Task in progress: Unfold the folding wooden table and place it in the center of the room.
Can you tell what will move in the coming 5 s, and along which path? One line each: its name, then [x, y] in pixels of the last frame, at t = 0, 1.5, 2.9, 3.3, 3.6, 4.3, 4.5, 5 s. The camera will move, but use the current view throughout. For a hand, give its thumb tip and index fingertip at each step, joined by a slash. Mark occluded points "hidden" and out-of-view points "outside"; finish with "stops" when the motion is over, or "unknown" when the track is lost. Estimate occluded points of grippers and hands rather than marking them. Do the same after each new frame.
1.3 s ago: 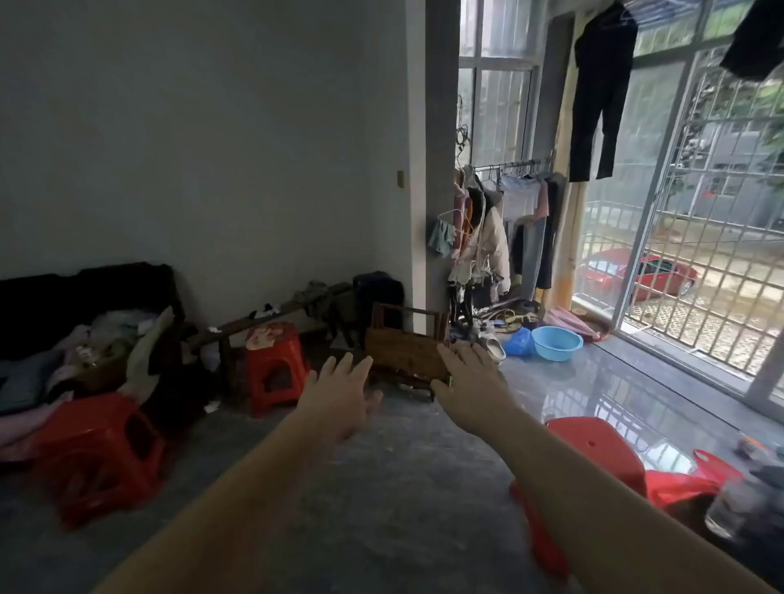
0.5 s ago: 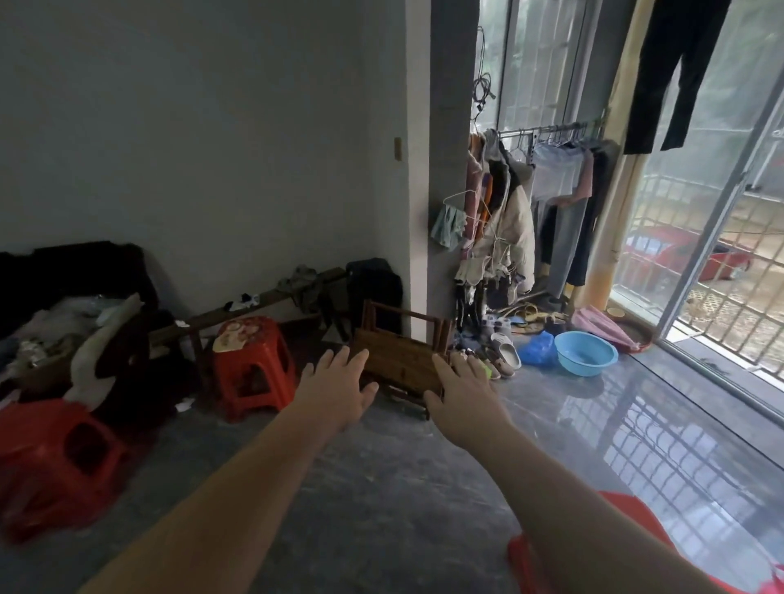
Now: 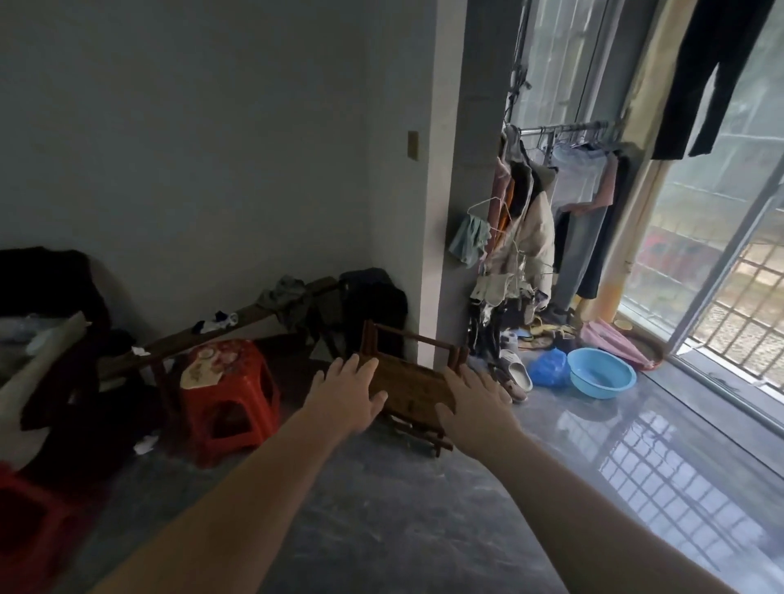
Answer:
folding wooden table: [410, 388] [410, 388] [399, 392] [367, 382] [333, 392] [237, 564] outside outside
left hand: [383, 387]/[372, 352] [391, 299]/[390, 295] [380, 352]/[379, 350] [354, 341]/[350, 340] [319, 351]/[314, 351] [187, 569]/[182, 576] outside outside
right hand: [438, 398]/[445, 362] [419, 306]/[427, 303] [405, 357]/[405, 359] [383, 342]/[385, 345] [350, 346]/[357, 346] [223, 502]/[229, 498] [195, 563]/[202, 555] outside

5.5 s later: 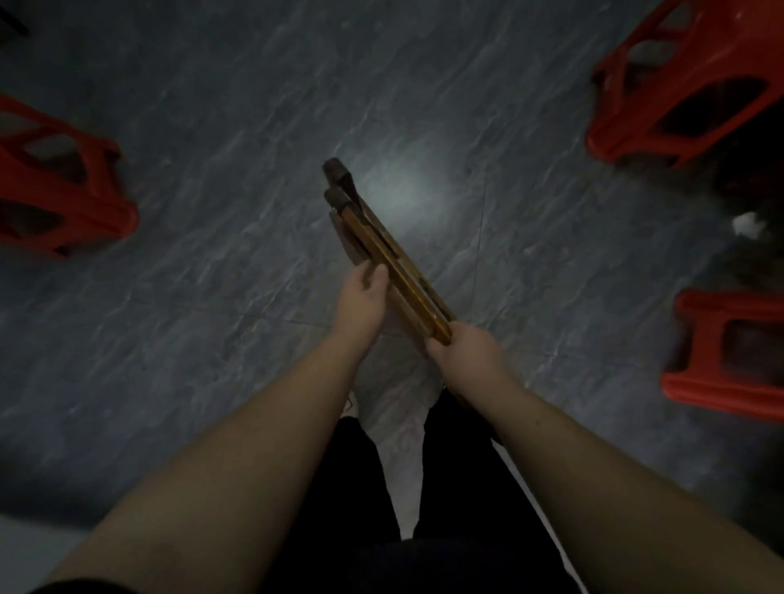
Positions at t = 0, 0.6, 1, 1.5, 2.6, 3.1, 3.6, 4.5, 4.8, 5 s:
folding wooden table: [407, 294] [398, 340] [402, 356] [404, 348] [399, 350] [399, 350] [399, 350] [397, 367] [394, 372] [394, 375]
left hand: [387, 261]/[384, 267] [408, 309]/[410, 314] [413, 337]/[414, 335] [414, 328]/[416, 330] [332, 567]/[317, 507] outside [345, 584]/[334, 542] unknown
right hand: [429, 338]/[441, 353] [398, 369]/[391, 394] [399, 392]/[387, 407] [399, 379]/[390, 394] [463, 585]/[470, 523] outside outside/[450, 568] [390, 454]/[405, 426] [404, 458]/[418, 428] [421, 467]/[441, 438]

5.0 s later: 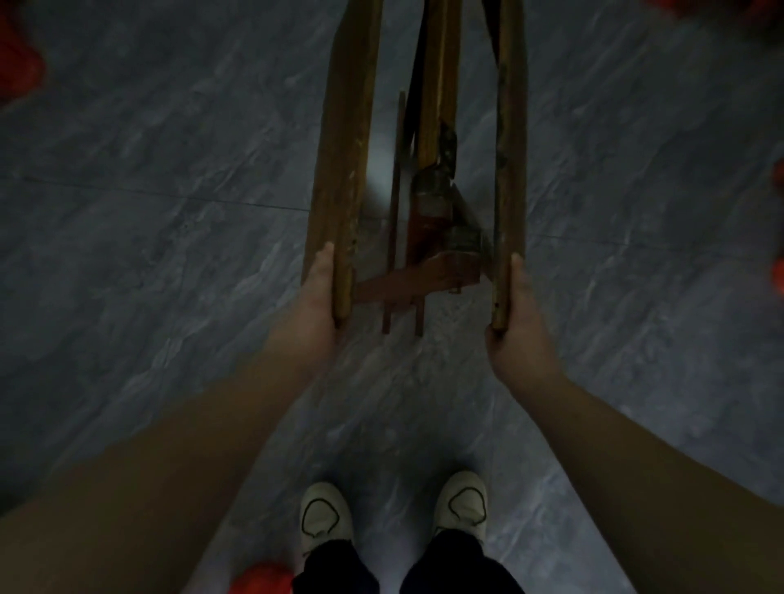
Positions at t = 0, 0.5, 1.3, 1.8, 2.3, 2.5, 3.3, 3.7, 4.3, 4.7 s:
folding wooden table: [423, 159] [422, 98] [495, 23] [510, 46] [472, 137] [459, 154] [455, 226] [456, 228] [465, 211] [465, 197]
left hand: [342, 310]/[327, 242] [239, 292]/[213, 202] [214, 295]/[204, 88] [367, 306]/[343, 178] [355, 374]/[338, 267] [354, 407]/[331, 305] [381, 424]/[383, 340] [387, 429]/[387, 342] [411, 442]/[427, 359] [408, 426]/[428, 349]
right hand: [483, 307]/[519, 252] [590, 324]/[618, 231] [693, 332]/[745, 177] [613, 305]/[651, 164] [542, 394]/[563, 284] [516, 424]/[528, 326] [488, 425]/[491, 346] [489, 429]/[491, 349] [483, 452]/[491, 366] [489, 434]/[489, 357]

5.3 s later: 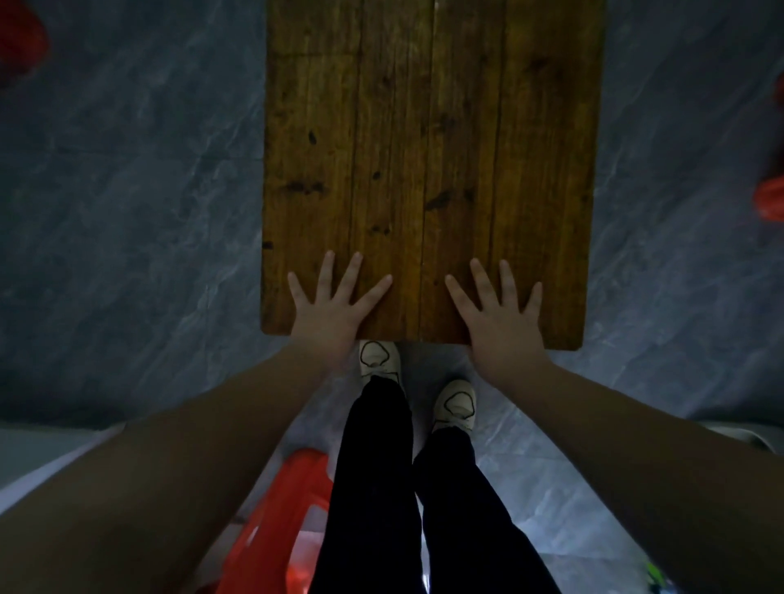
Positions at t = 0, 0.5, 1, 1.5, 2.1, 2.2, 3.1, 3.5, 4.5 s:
folding wooden table: [428, 162] [427, 138] [430, 88] [436, 35] outside outside outside outside outside
left hand: [367, 339]/[386, 271] [354, 309]/[385, 243] [361, 267]/[388, 193] [362, 219]/[392, 138] [365, 159]/[393, 77] [367, 153]/[394, 69] [364, 143]/[395, 52] [384, 47]/outside outside
right hand: [463, 344]/[453, 272] [461, 326]/[451, 249] [464, 273]/[455, 196] [465, 220]/[460, 145] [469, 167]/[462, 88] [468, 158]/[460, 80] [462, 137]/[464, 62] [481, 42]/outside outside

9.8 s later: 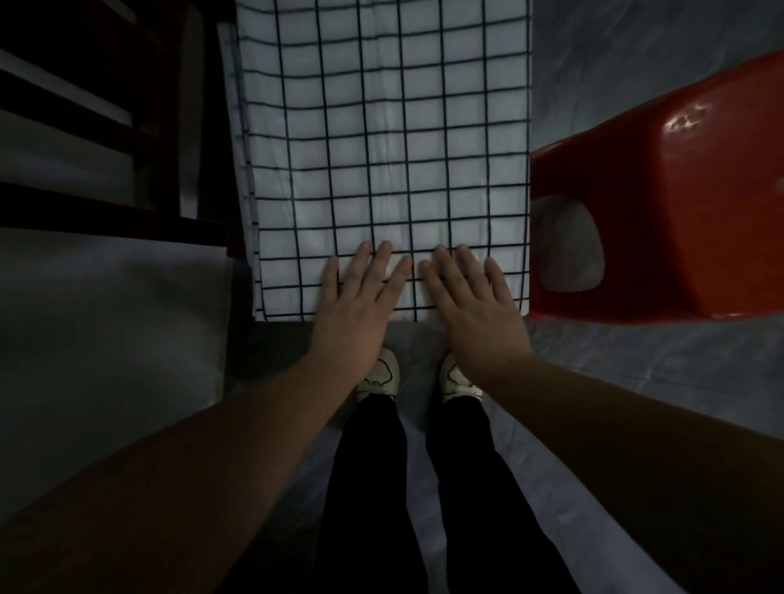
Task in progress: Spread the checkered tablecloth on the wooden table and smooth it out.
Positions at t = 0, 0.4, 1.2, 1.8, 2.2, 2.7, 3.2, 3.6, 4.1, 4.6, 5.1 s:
white checkered tablecloth: [386, 153] [392, 122] hidden hidden hidden hidden hidden hidden hidden hidden hidden
left hand: [379, 319]/[402, 253] [371, 294]/[378, 222] unknown
right hand: [453, 319]/[432, 260] [460, 283]/[427, 229] unknown

